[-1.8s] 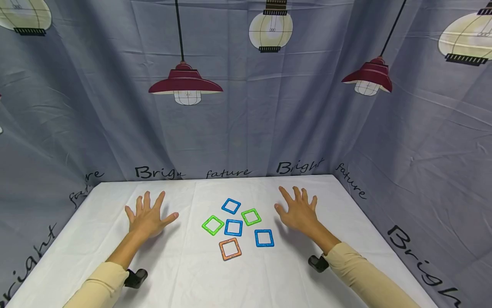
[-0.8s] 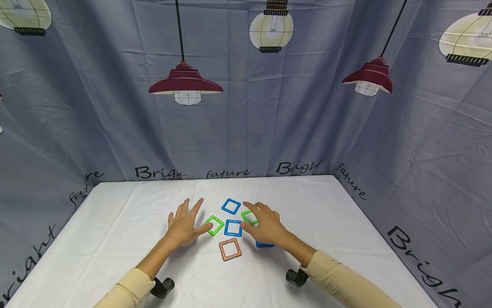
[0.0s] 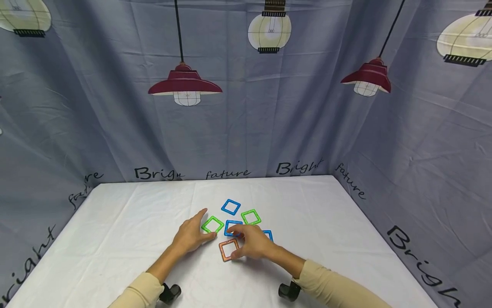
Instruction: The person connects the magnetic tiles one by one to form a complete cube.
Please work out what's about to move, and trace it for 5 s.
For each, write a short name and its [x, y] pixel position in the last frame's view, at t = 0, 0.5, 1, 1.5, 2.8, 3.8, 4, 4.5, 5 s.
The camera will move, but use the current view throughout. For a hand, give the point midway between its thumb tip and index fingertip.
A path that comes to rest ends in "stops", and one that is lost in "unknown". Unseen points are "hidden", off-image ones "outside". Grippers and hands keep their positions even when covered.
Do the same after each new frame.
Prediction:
green square magnetic tile: [213, 226] [212, 226] [212, 225] [207, 235] [211, 246] [211, 244] stops
left hand: [216, 221] [216, 228] [215, 229] [209, 238] [212, 248] [214, 243] [218, 240] stops

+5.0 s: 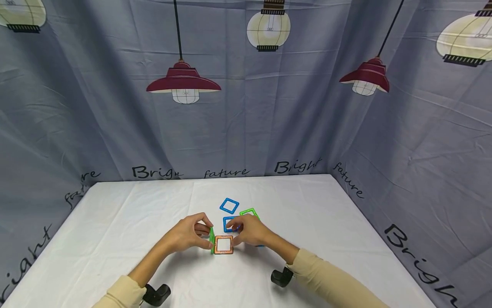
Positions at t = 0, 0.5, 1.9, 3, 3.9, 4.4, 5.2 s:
right hand: [235, 236] [240, 221] [234, 227] stops

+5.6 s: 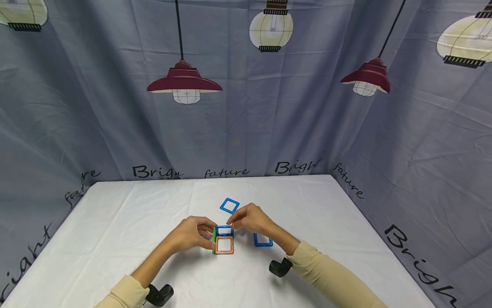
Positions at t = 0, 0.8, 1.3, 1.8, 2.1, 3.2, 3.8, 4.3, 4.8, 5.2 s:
blue square magnetic tile: [263, 240] [264, 238] [258, 239] [247, 244] [245, 244] [243, 244] [240, 240] [237, 239] stops
right hand: [237, 225] [272, 237] [267, 241] [255, 245] [253, 246] [254, 246] [246, 237] [242, 237] stops

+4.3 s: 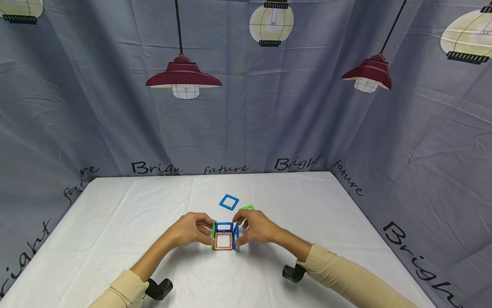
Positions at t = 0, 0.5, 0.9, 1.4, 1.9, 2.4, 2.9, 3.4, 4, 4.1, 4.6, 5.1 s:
orange square magnetic tile: [224, 241] [224, 241] [223, 239] [222, 233] stops
green square magnetic tile: [213, 236] [213, 236] [213, 234] [213, 233] [221, 236] stops
blue square magnetic tile: [236, 236] [234, 236] [234, 234] [230, 223] [225, 217] stops
green square magnetic tile: [248, 211] [248, 211] [248, 211] [248, 211] [248, 211] [248, 211] [248, 211] [248, 211] [247, 216] [246, 219] [242, 230] [243, 229]
left hand: [221, 235] [221, 234] [221, 233] [216, 230] [221, 223] stops
right hand: [240, 234] [238, 234] [239, 232] [238, 224] [236, 216] [235, 213] [235, 213] [245, 205] [255, 216] [255, 219] [250, 230] [253, 231]

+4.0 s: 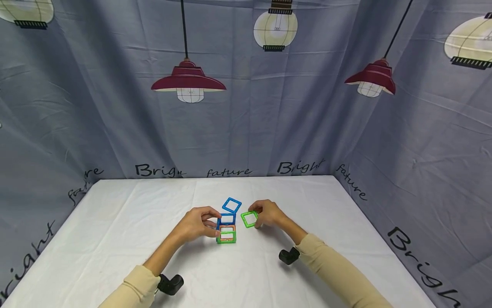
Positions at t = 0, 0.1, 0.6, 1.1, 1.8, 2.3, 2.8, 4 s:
green square magnetic tile: [251, 219] [250, 222] [246, 233] [246, 232] [244, 229] [240, 228] stops
right hand: [258, 220] [257, 223] [252, 234] [255, 234] [251, 227] [245, 224] [243, 223] [248, 204]

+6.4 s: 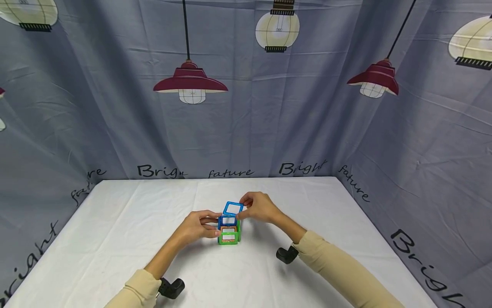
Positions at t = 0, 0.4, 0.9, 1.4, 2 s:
blue square magnetic tile: [233, 209] [229, 218] [228, 223] [229, 224] [231, 219]
right hand: [244, 212] [241, 221] [240, 225] [241, 223] [245, 222]

